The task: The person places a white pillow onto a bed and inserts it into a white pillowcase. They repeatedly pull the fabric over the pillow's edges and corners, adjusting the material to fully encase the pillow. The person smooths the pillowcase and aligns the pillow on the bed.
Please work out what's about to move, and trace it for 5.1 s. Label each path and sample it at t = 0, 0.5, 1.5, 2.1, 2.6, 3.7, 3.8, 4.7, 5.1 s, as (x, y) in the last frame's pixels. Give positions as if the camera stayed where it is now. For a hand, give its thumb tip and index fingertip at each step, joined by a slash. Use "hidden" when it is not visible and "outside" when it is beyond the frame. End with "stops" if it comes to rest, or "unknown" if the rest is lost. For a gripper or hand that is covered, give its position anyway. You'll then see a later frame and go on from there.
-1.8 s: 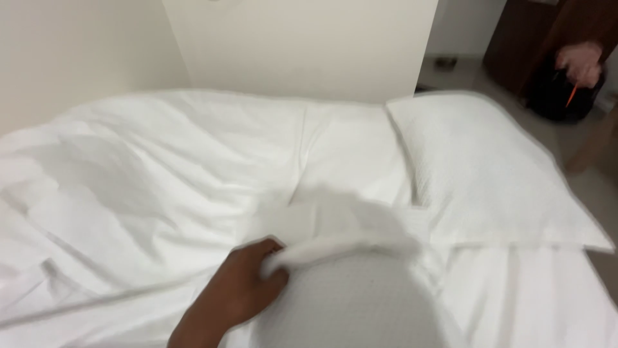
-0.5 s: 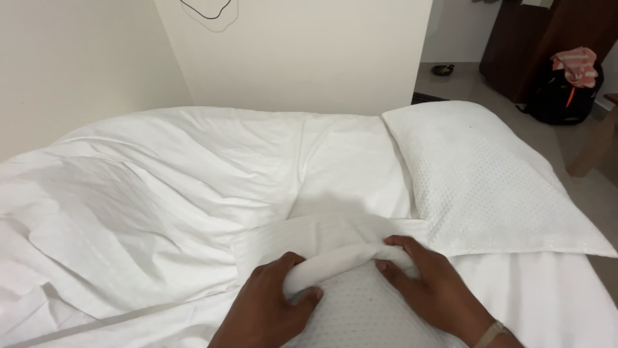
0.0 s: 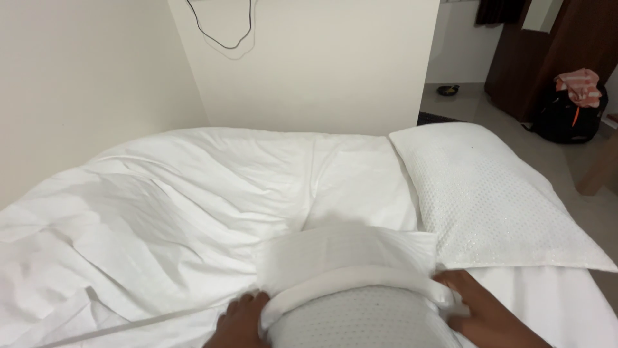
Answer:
white dotted pillow: (357, 319) (367, 279) (357, 307) (358, 311) (359, 323) (360, 333) (365, 334) (369, 342) (364, 337)
white striped pillowcase: (348, 256) (349, 218) (348, 239) (346, 241) (350, 256) (346, 255) (346, 253) (348, 261) (347, 259)
left hand: (269, 342)/(264, 296) (294, 325)/(285, 308) (317, 277)/(297, 268) (305, 283)/(295, 267) (280, 315)/(288, 300) (323, 305)/(295, 314) (320, 320)/(293, 307) (324, 314)/(329, 298) (296, 321)/(295, 309)
right hand: (446, 314)/(434, 285) (434, 268)/(437, 251) (393, 267)/(397, 254) (415, 281)/(422, 277) (433, 301)/(433, 292) (425, 300)/(428, 296) (429, 305)/(433, 298) (408, 318)/(404, 304) (417, 304)/(420, 292)

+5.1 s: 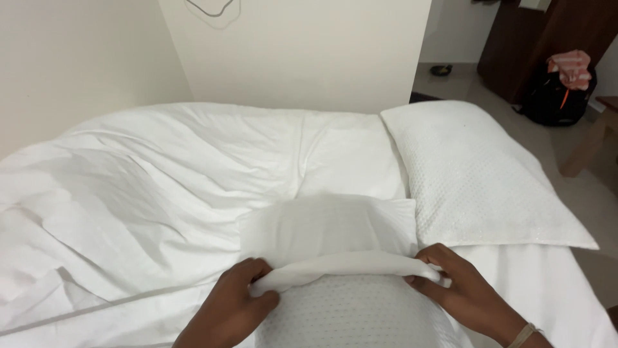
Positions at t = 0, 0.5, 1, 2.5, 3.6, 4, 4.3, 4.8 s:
white dotted pillow: (350, 311) (350, 298) (354, 287) (361, 290) (351, 300) (350, 300) (350, 304) (352, 306)
white striped pillowcase: (334, 235) (334, 223) (343, 205) (349, 217) (333, 226) (332, 225) (334, 231) (335, 234)
left hand: (281, 297)/(279, 285) (284, 297)/(278, 268) (286, 276)/(278, 272) (303, 251)/(308, 242) (298, 266)/(287, 277) (322, 278)/(299, 265) (308, 282)/(298, 280) (276, 308)/(262, 290)
right hand: (404, 278)/(407, 267) (406, 277)/(404, 254) (417, 258)/(410, 257) (410, 244)/(408, 238) (399, 240)/(402, 264) (383, 275)/(385, 257) (393, 275)/(395, 272) (423, 291)/(414, 261)

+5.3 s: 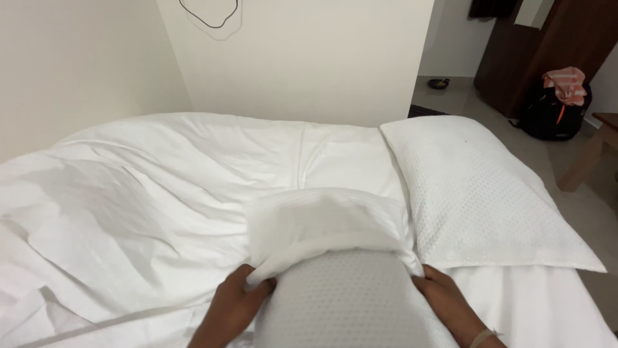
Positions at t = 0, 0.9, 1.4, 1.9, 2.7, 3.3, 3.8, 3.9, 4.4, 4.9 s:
white dotted pillow: (346, 300) (352, 314) (343, 313) (349, 295) (351, 296) (350, 298) (348, 320) (356, 326) (352, 328) (352, 332)
white striped pillowcase: (330, 222) (328, 232) (326, 235) (335, 211) (336, 196) (332, 213) (332, 222) (335, 225) (329, 227) (333, 236)
left hand: (270, 284)/(255, 268) (305, 292)/(292, 293) (239, 311)/(257, 278) (277, 272)/(279, 254) (273, 283)/(278, 270) (255, 273)/(248, 251) (297, 276)/(291, 259) (290, 278)/(293, 273) (289, 284)/(278, 288) (285, 296)/(281, 292)
right hand: (413, 281)/(403, 269) (396, 280)/(395, 278) (411, 293)/(405, 266) (410, 314)/(412, 299) (407, 294)/(389, 287) (430, 267)/(426, 257) (380, 274)/(385, 265) (389, 273)/(395, 276) (406, 271)/(406, 266) (400, 282)/(401, 287)

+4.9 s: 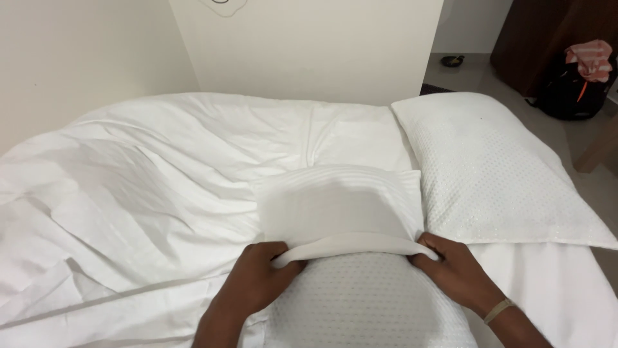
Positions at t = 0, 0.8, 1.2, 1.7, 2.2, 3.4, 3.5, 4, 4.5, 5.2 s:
white dotted pillow: (361, 302) (356, 277) (360, 283) (356, 276) (362, 289) (370, 307) (367, 305) (361, 300) (363, 287) (361, 275)
white striped pillowcase: (343, 211) (345, 195) (345, 196) (342, 193) (346, 200) (347, 217) (349, 220) (347, 214) (347, 202) (348, 184)
left hand: (296, 267)/(293, 264) (283, 257)/(280, 238) (274, 285)/(257, 251) (314, 242)/(296, 217) (319, 251)/(308, 237) (326, 280)/(313, 279) (317, 282)/(305, 263) (283, 293)/(284, 250) (298, 261)/(285, 231) (305, 268)/(297, 229)
right hand: (409, 255)/(410, 260) (414, 267)/(414, 254) (447, 274)/(452, 256) (397, 241)/(404, 215) (398, 252)/(404, 255) (396, 272)/(399, 263) (407, 273)/(410, 268) (428, 288)/(419, 252) (428, 251)/(419, 249) (407, 244)/(410, 239)

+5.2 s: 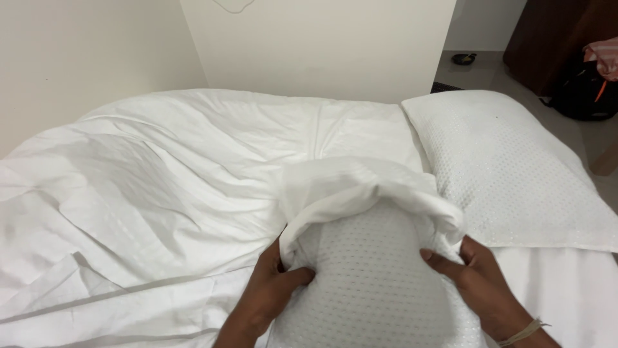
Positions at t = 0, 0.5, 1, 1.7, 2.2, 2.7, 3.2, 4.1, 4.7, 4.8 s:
white dotted pillow: (372, 280) (371, 274) (373, 277) (373, 297) (371, 295) (366, 283) (378, 277) (363, 289) (378, 300) (382, 301)
white striped pillowcase: (359, 186) (356, 179) (356, 194) (356, 207) (356, 205) (347, 204) (342, 212) (356, 210) (356, 219) (355, 219)
left hand: (313, 273)/(305, 231) (292, 246)/(300, 247) (304, 252)/(281, 214) (337, 261)/(315, 263) (328, 264)/(315, 256) (327, 274)/(324, 235) (318, 262)/(323, 252) (306, 241)/(310, 248) (337, 269)/(316, 272) (344, 294)/(313, 278)
right hand: (420, 249)/(422, 244) (426, 236)/(419, 236) (434, 245)/(443, 213) (407, 257)/(408, 262) (411, 262)/(414, 238) (369, 238)/(360, 216) (407, 205)/(414, 201) (403, 271)/(403, 262) (435, 284)/(438, 281) (433, 283)/(436, 272)

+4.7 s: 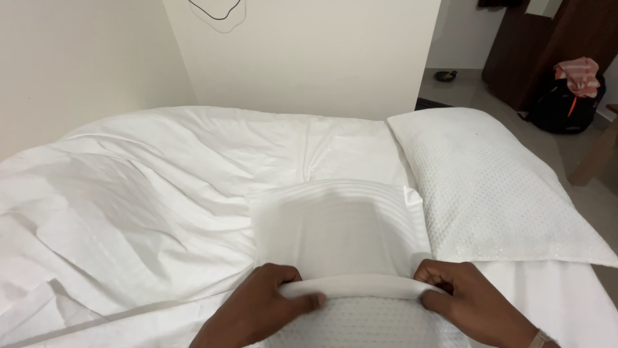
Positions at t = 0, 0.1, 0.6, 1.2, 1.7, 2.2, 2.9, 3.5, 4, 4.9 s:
white dotted pillow: (365, 322) (369, 323) (365, 326) (359, 317) (346, 314) (347, 308) (351, 325) (351, 322) (361, 308) (358, 315)
white striped pillowcase: (342, 238) (341, 238) (344, 235) (339, 218) (330, 219) (329, 216) (332, 226) (335, 226) (337, 215) (336, 220)
left hand: (323, 293)/(302, 295) (330, 318)/(299, 302) (333, 303)/(331, 296) (292, 272)/(284, 276) (305, 275)/(291, 287) (285, 278)/(278, 280) (300, 300)/(280, 297) (249, 316)/(259, 288) (286, 285)/(284, 255) (329, 295)/(311, 258)
right hand: (422, 302)/(425, 298) (419, 301)/(422, 289) (394, 304)/(385, 274) (401, 271)/(406, 267) (405, 265)/(408, 247) (418, 277)/(412, 266) (417, 288)/(409, 274) (432, 288)/(418, 260) (408, 304)/(409, 276) (381, 281)/(383, 260)

